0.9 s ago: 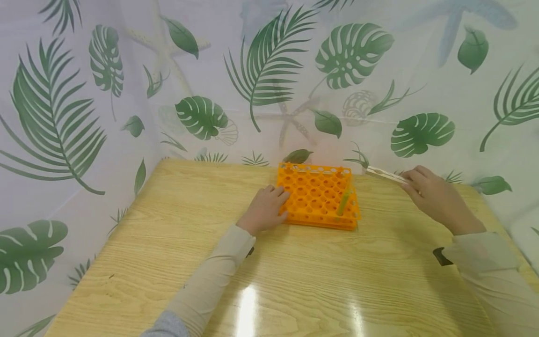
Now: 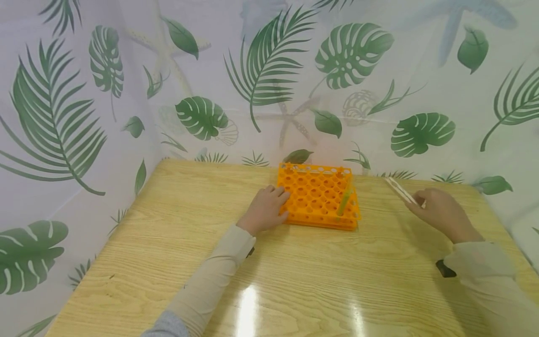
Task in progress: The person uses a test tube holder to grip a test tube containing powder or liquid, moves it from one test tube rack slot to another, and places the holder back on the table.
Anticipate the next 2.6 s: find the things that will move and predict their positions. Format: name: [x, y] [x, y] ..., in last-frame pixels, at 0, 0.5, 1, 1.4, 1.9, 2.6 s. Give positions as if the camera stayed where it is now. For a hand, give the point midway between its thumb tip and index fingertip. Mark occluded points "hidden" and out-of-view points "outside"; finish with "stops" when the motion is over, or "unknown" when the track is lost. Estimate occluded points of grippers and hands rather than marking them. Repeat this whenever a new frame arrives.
wooden test tube holder: [411, 200] [418, 212] [415, 213] [413, 216] stops
right hand: [405, 203] [412, 207] [411, 211] [409, 212] stops

